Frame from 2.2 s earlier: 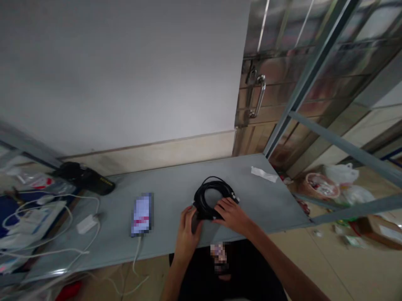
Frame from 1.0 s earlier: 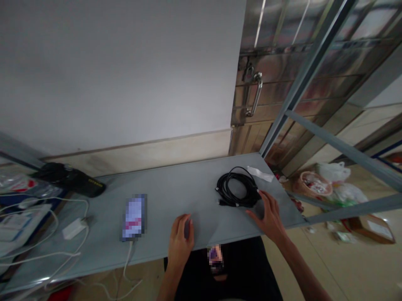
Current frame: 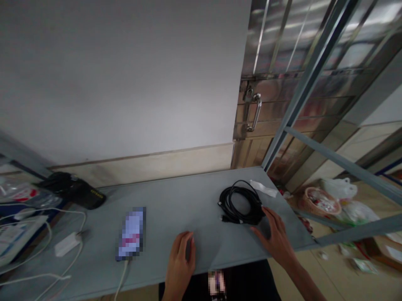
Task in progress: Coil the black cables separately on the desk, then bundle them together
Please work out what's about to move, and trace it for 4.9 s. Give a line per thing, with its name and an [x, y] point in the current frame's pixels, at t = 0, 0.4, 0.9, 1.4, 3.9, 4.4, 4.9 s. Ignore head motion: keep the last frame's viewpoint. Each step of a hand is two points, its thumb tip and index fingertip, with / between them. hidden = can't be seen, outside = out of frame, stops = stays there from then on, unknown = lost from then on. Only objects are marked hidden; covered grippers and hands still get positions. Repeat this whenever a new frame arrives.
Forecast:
black cable: hidden hidden hidden [242, 196] hidden hidden [228, 239]
right hand: [255, 227]/[263, 208] [254, 227]/[263, 209] [236, 227]/[237, 211] [235, 218]/[237, 210] unknown

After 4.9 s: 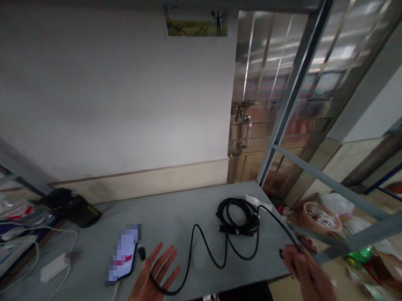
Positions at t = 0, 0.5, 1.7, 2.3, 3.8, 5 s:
black cable: [223, 255] [201, 250] [189, 240] stops
black cable: hidden hidden hidden [238, 214] [238, 261] [217, 289]
left hand: [151, 257]/[166, 246] [186, 244]/[196, 240] [180, 236]/[171, 228] [164, 251]/[162, 245] [226, 295]/[227, 282] outside/[89, 294]
right hand: [283, 256]/[275, 257] [208, 273]/[207, 272] [220, 236]/[209, 224] [237, 235]/[237, 224] unknown

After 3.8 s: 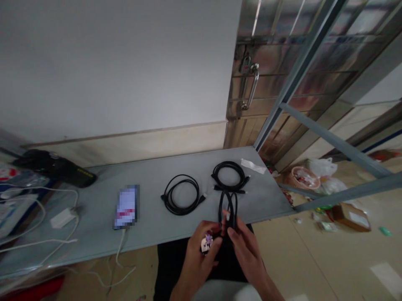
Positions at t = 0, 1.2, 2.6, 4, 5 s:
black cable: [228, 213] [206, 241] [192, 240] [181, 190] [180, 191]
black cable: hidden hidden hidden [229, 177] [291, 177]
left hand: [216, 237]/[217, 227] [65, 254]/[84, 243] [182, 232]/[192, 227] [185, 206]/[187, 200] [219, 236]/[220, 228]

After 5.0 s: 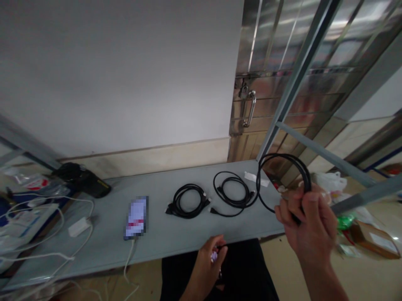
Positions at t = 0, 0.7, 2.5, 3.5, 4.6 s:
black cable: [284, 184] [234, 231] [200, 239] [209, 234] [189, 198]
black cable: [234, 191] [234, 191] [234, 191] [234, 191] [240, 199]
left hand: [226, 246]/[226, 239] [197, 254]/[205, 249] [184, 229]/[195, 228] [190, 243]/[195, 248] [176, 232]/[177, 236]
right hand: [308, 191]/[296, 203] [279, 228]/[267, 231] [213, 278]/[203, 283] [226, 244]/[221, 248] [234, 212]/[236, 213]

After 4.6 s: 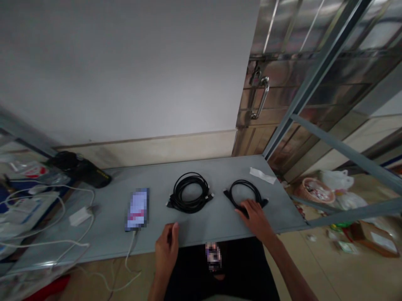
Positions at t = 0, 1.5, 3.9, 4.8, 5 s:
black cable: [244, 196] [230, 237] [223, 242] [215, 241] [215, 240]
left hand: [177, 227]/[178, 231] [180, 230]/[177, 241] [152, 233]/[161, 226] [159, 237]/[159, 247] [157, 237]/[156, 245]
right hand: [238, 209]/[240, 209] [275, 222]/[264, 227] unknown

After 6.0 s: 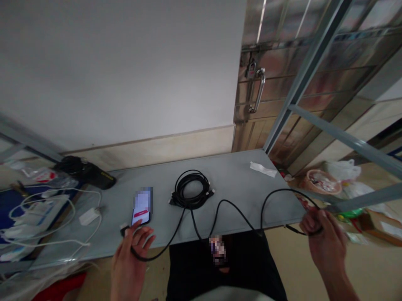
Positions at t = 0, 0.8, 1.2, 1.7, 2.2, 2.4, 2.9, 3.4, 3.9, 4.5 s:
bundle of coiled black cables: hidden hidden hidden hidden hidden [193, 190] [203, 198] [223, 193] [228, 192] [228, 192]
black cable: [223, 203] [211, 223] [215, 218] [215, 218] [193, 184] hidden hidden hidden hidden hidden
left hand: [133, 227]/[141, 223] [204, 206]/[212, 201] [198, 203]/[209, 202] [199, 207]/[205, 217] [183, 176]/[179, 181] [182, 180]/[177, 179] [188, 198]/[189, 189] [189, 200]/[190, 193] [170, 222]/[172, 218] [170, 222]/[171, 219]
right hand: [318, 211]/[309, 214] [223, 225]/[219, 217] [226, 213]/[218, 208] [201, 264]/[203, 248] [191, 204]/[193, 202] [185, 213]/[190, 199] [199, 220]/[199, 214] [233, 206]/[226, 206] [261, 209]/[268, 200] [265, 205]/[266, 205]

